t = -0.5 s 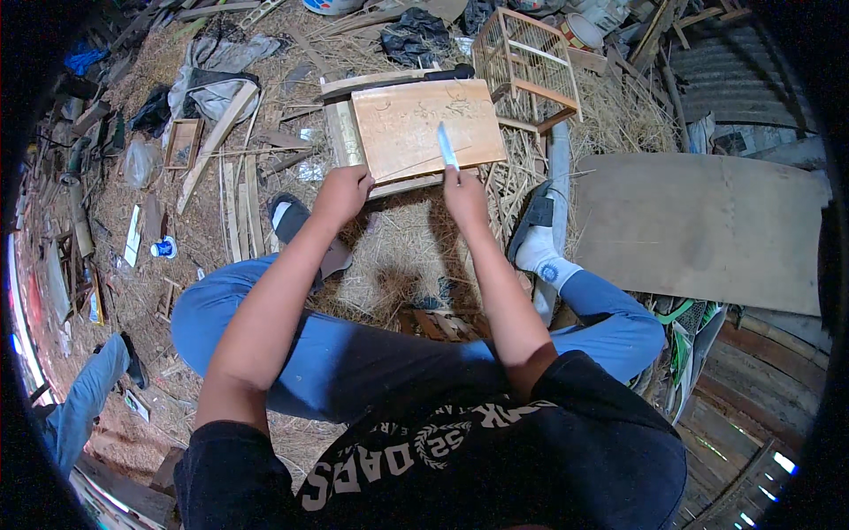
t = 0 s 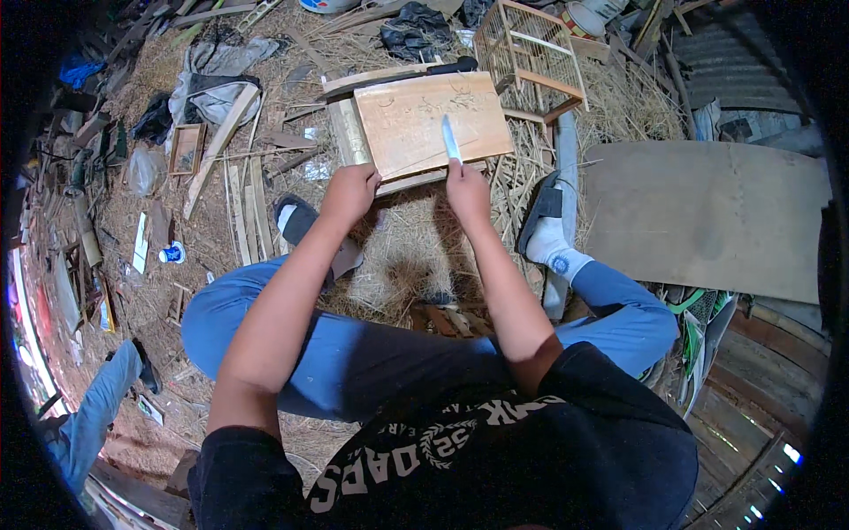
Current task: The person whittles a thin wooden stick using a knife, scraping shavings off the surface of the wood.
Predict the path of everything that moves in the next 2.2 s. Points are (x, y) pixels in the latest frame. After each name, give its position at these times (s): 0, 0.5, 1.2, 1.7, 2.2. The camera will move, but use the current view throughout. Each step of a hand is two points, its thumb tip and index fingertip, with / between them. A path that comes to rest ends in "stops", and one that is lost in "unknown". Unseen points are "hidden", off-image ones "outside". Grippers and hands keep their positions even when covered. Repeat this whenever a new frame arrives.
knife with a shiny blade: (451, 142) (433, 147) (432, 148) (440, 146) (465, 142)
right hand: (451, 162)/(451, 177) (446, 162)/(442, 180) (433, 170)/(428, 186) (444, 165)/(439, 181) (458, 162)/(454, 176)

